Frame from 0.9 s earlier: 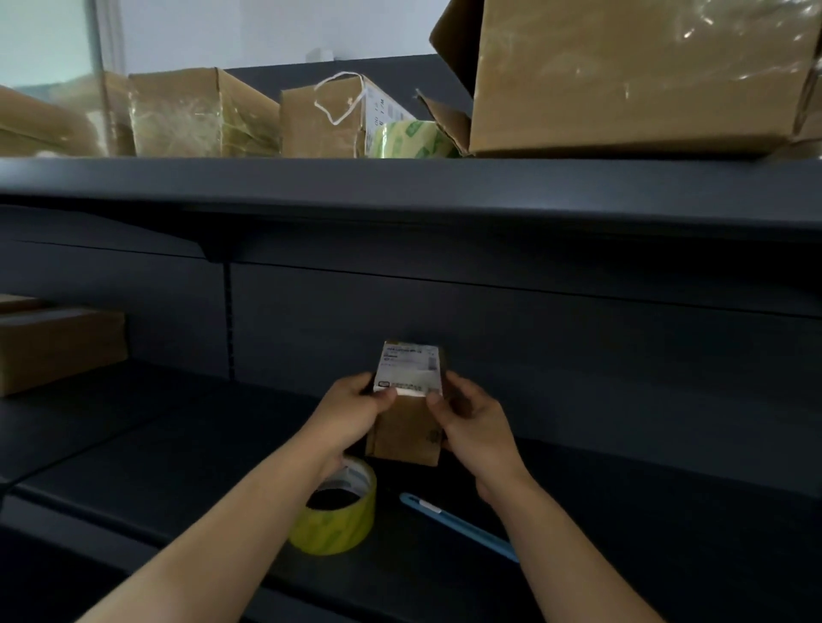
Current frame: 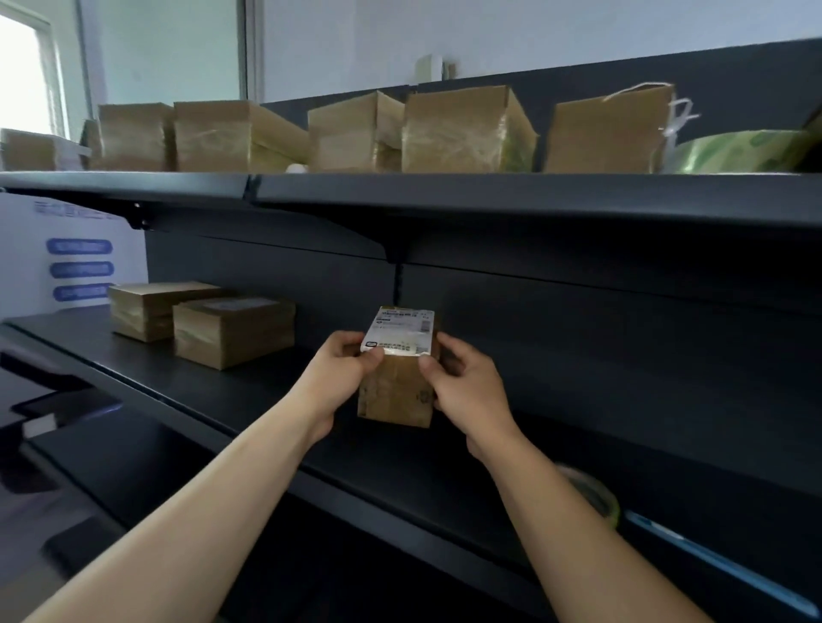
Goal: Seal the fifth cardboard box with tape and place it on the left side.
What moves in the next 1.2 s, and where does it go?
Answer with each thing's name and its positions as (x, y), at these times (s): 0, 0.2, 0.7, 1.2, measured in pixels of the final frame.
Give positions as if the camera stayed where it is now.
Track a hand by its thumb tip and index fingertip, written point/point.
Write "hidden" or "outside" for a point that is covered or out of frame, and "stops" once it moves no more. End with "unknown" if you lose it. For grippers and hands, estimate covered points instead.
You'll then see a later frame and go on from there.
small cardboard box with white label: (398, 367) (335, 359) (273, 345) (277, 342)
left hand: (381, 347)/(372, 338) (317, 337)/(314, 329) (253, 321)/(260, 316) (260, 319)/(263, 319)
right hand: (418, 355)/(433, 326) (351, 345)/(374, 320) (286, 329)/(309, 313) (291, 335)/(305, 317)

